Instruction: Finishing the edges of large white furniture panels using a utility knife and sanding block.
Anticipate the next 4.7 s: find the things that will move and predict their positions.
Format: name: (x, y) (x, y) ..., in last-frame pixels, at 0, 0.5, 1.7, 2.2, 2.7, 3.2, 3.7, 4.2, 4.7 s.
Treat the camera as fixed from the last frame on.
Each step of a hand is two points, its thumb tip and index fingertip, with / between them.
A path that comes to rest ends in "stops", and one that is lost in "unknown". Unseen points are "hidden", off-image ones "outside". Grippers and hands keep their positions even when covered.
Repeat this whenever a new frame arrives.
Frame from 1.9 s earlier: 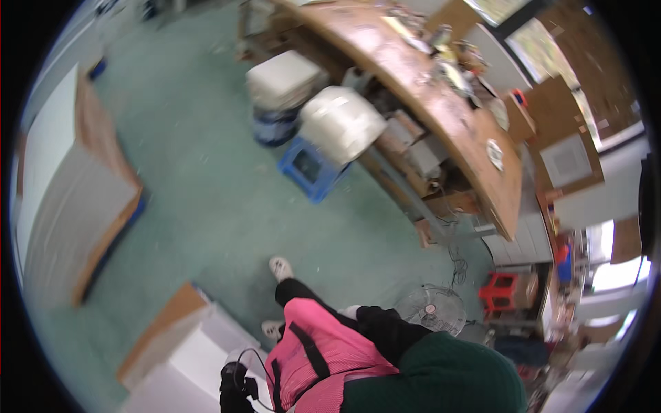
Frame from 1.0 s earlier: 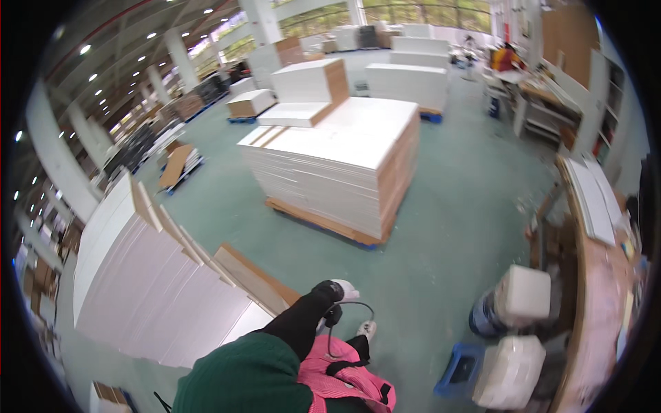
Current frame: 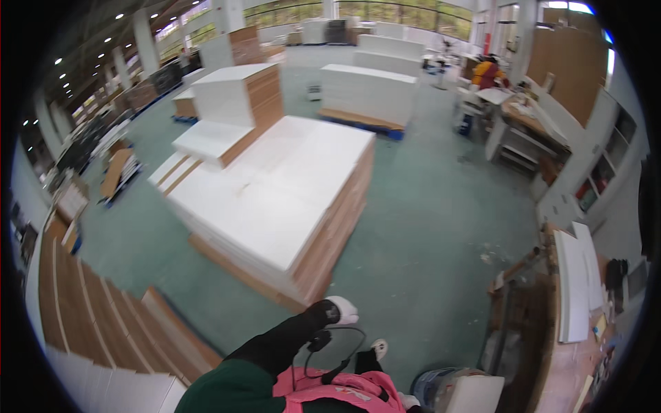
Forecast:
left hand: (356, 320)/(348, 317) (379, 230)/(372, 234) (377, 151)/(377, 152) (335, 119)/(342, 121) (310, 108)/(307, 114) (295, 122)/(293, 132) (290, 132)/(291, 140) (275, 103)/(276, 109) (270, 111)/(273, 118)
right hand: (395, 392)/(395, 396) (452, 309)/(449, 322) (438, 157)/(443, 165) (412, 144)/(417, 152) (375, 119)/(381, 123) (349, 107)/(352, 111) (331, 106)/(337, 109) (319, 106)/(324, 110) (310, 108)/(315, 111)

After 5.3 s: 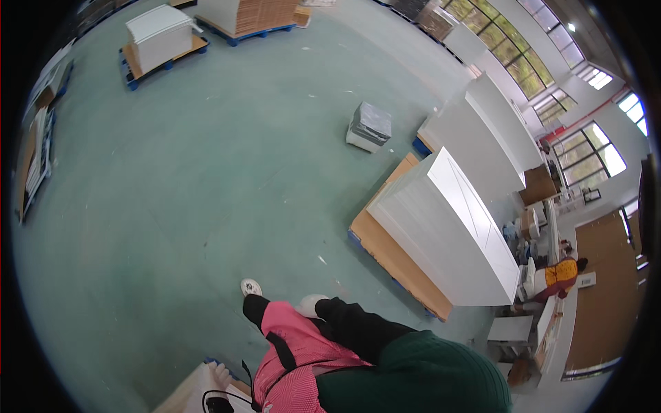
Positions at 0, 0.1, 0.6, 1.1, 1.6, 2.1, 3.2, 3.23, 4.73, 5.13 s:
left hand: (201, 362)/(213, 359) (193, 319)/(202, 318) (155, 186)/(161, 195) (200, 120)/(203, 131) (212, 122)/(215, 134) (291, 175)/(276, 194) (348, 217)/(332, 225) (348, 216)/(332, 225) (327, 214)/(316, 227) (336, 247)/(324, 258)
right hand: (297, 308)/(305, 309) (301, 285)/(309, 289) (286, 236)/(292, 254) (266, 238)/(268, 256) (255, 248)/(254, 265) (253, 292)/(248, 304) (299, 307)/(300, 313) (298, 304)/(299, 310) (266, 285)/(264, 296) (266, 304)/(272, 313)

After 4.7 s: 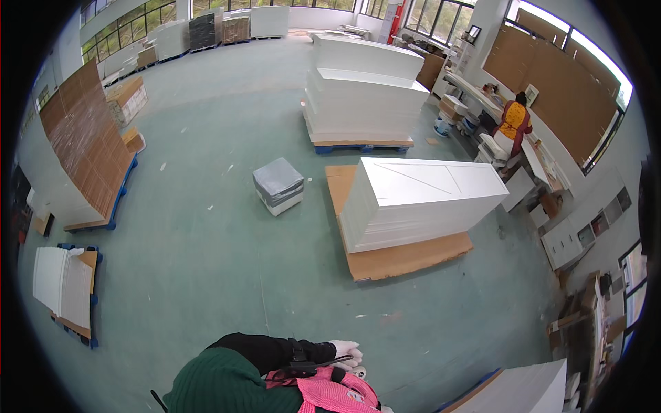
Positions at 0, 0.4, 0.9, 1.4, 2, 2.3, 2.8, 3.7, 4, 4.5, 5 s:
bunch of white furniture panels: (555, 386) (555, 386) (555, 386) (555, 386) (555, 386) (555, 386) hidden outside outside outside outside
left hand: (360, 345)/(363, 356) (387, 347)/(388, 359) (459, 336)/(456, 346) (524, 283)/(523, 290) (564, 350)/(557, 357) (578, 395)/(569, 404) unknown
right hand: (375, 404)/(379, 405) (385, 406)/(392, 402) (449, 409)/outside (448, 405)/(444, 410) unknown

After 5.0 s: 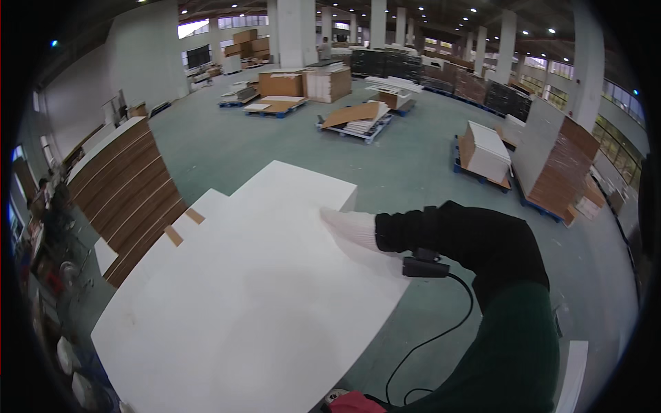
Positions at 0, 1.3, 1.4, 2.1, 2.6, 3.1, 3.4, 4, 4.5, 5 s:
bunch of white furniture panels: (248, 310) hidden hidden hidden hidden hidden (53, 339) (44, 304) (42, 306) (45, 319)
right hand: (324, 213)/(327, 228) outside outside unknown

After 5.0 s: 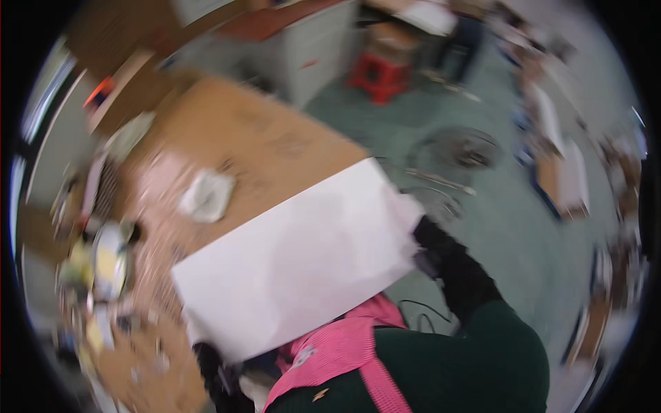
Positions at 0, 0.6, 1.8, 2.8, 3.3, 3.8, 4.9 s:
bunch of white furniture panels: (297, 260) (274, 228) (232, 189) (232, 189) hidden hidden hidden
left hand: (190, 309)/(199, 308) (190, 300)/(211, 316) outside/(369, 410) (417, 394)/(418, 387) (403, 406)/(408, 398) outside outside
right hand: (385, 195)/(387, 196) (316, 125)/(333, 141) (250, 359)/(253, 342) (183, 329)/(183, 327) (251, 409)/(250, 410) outside outside

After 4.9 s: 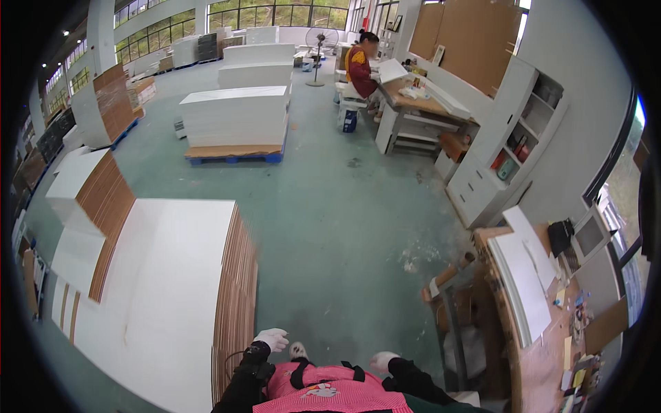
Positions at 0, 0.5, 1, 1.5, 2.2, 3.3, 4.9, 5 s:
left hand: (282, 335)/(288, 335) (298, 234)/(302, 248) (272, 183)/(276, 191) (225, 165)/(226, 165) (184, 177)/(185, 182) (137, 160)/(135, 163) (122, 187)/(125, 198) (123, 188)/(125, 199)
right hand: (370, 366)/(370, 364) (379, 316)/(373, 314) (342, 198)/(344, 201) (320, 192)/(325, 196) (241, 151)/(244, 152) (96, 86)/(93, 77) (86, 150)/(93, 160) (84, 152)/(92, 161)

